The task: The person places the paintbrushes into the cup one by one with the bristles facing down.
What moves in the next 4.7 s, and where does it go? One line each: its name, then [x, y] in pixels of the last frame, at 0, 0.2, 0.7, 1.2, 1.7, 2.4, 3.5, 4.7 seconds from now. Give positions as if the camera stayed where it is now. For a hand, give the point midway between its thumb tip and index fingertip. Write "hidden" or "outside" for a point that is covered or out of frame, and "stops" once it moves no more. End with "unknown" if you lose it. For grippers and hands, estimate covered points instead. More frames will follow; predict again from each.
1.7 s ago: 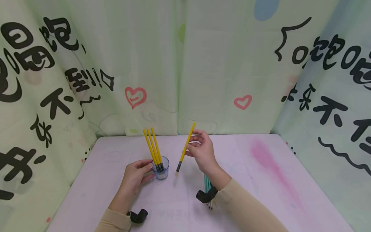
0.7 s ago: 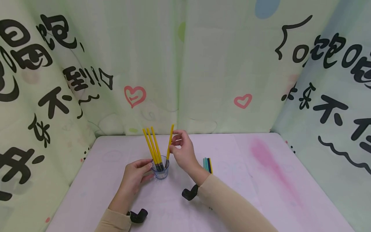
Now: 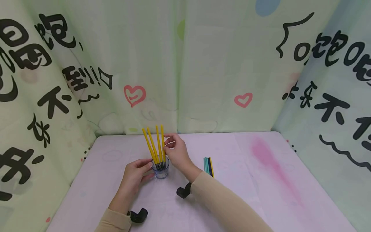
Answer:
thick yellow paintbrush: [163, 149] [158, 150] [155, 150] stops
thin yellow paintbrush: [212, 169] [212, 169] [212, 169] [212, 169] [212, 169] [212, 169] [216, 181] [216, 176]
right hand: [169, 141] [167, 143] [170, 144] [182, 146] [194, 148] [209, 153] [217, 166] [218, 163]

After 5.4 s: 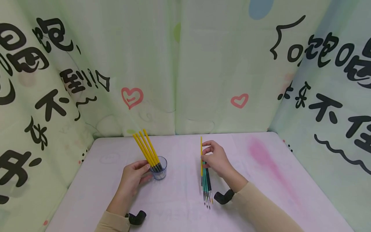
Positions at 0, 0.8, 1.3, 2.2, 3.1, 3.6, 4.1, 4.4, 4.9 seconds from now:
thin yellow paintbrush: [202, 162] [182, 145] [171, 141] [155, 153] stops
right hand: [206, 150] [188, 134] [178, 132] [169, 143] [193, 148] [204, 150] [212, 159] [212, 164] [213, 165]

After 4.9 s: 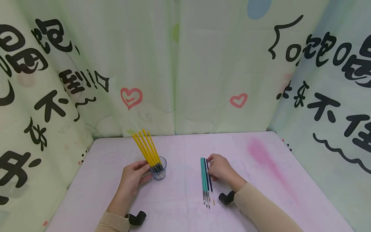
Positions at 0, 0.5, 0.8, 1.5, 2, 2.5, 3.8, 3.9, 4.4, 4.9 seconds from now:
dark blue paintbrush: [210, 180] [213, 181] [213, 180] [214, 178] [212, 173] [203, 163] [172, 142] [171, 143] [165, 151] [158, 153]
right hand: [213, 165] [214, 164] [214, 164] [214, 162] [213, 156] [208, 147] [181, 131] [179, 132] [169, 137] [169, 141]

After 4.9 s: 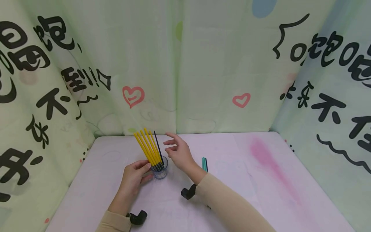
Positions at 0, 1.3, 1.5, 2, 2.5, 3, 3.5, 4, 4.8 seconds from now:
thin black paintbrush: [207, 166] [207, 166] [207, 166] [207, 166] [207, 166] [212, 185] [212, 184] [212, 181] [211, 175]
right hand: [171, 140] [193, 147] [197, 147] [207, 153] [213, 160] [212, 163] [215, 163] [214, 163] [214, 158]

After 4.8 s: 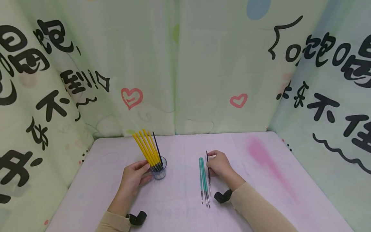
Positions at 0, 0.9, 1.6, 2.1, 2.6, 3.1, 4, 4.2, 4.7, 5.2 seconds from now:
thin black paintbrush: [209, 174] [197, 158] [179, 145] [168, 147] [165, 152] [162, 154] stops
right hand: [212, 158] [204, 145] [188, 133] [175, 135] [170, 139] [172, 142] [184, 149] [188, 151] [197, 154] [206, 158]

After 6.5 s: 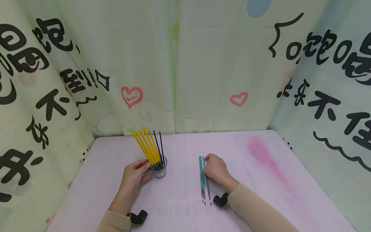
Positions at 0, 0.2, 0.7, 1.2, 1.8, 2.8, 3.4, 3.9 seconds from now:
teal paintbrush: [207, 180] [208, 180] [209, 179] [202, 169] [192, 160] [173, 142] [167, 146] [162, 149]
right hand: [211, 164] [210, 164] [211, 162] [206, 153] [200, 143] [183, 131] [173, 135] [169, 139]

